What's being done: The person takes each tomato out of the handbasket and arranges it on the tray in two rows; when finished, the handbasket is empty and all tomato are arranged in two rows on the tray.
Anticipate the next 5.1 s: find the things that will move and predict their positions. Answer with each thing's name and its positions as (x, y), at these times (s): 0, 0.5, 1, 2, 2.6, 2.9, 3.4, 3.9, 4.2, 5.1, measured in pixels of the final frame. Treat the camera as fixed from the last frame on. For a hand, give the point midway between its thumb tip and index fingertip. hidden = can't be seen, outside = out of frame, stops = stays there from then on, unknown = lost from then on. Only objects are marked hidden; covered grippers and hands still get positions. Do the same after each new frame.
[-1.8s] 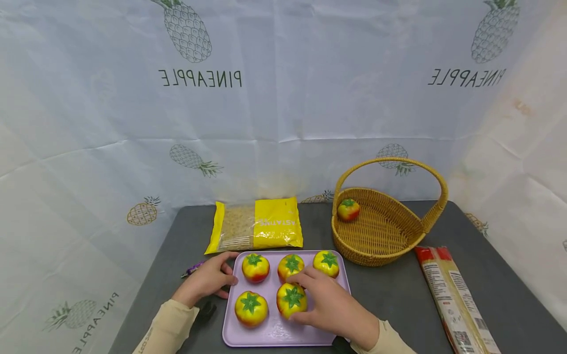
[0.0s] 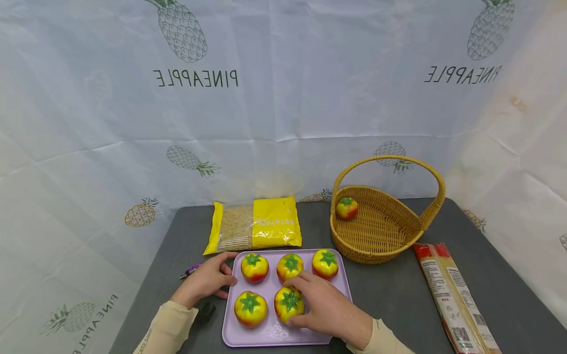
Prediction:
yellow-red tomato: (346, 207) (346, 207) (346, 207) (346, 207) (346, 207) (348, 207) (348, 207) (348, 208) (350, 207) (342, 251)
right hand: (283, 313) (286, 310) (289, 306) (343, 227) (350, 206) (352, 205) (349, 204) (348, 206) (350, 206) (343, 252)

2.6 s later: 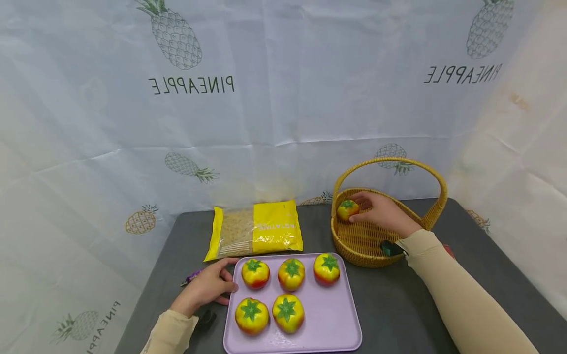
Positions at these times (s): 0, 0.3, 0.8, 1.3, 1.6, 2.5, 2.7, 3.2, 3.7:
yellow-red tomato: (348, 210) (349, 211) (348, 210) (348, 211) (351, 211) (343, 257) (334, 277) (328, 304) (328, 310)
right hand: (351, 209) (353, 207) (349, 207) (348, 209) (351, 209) (344, 256) (335, 278) (328, 308) (327, 315)

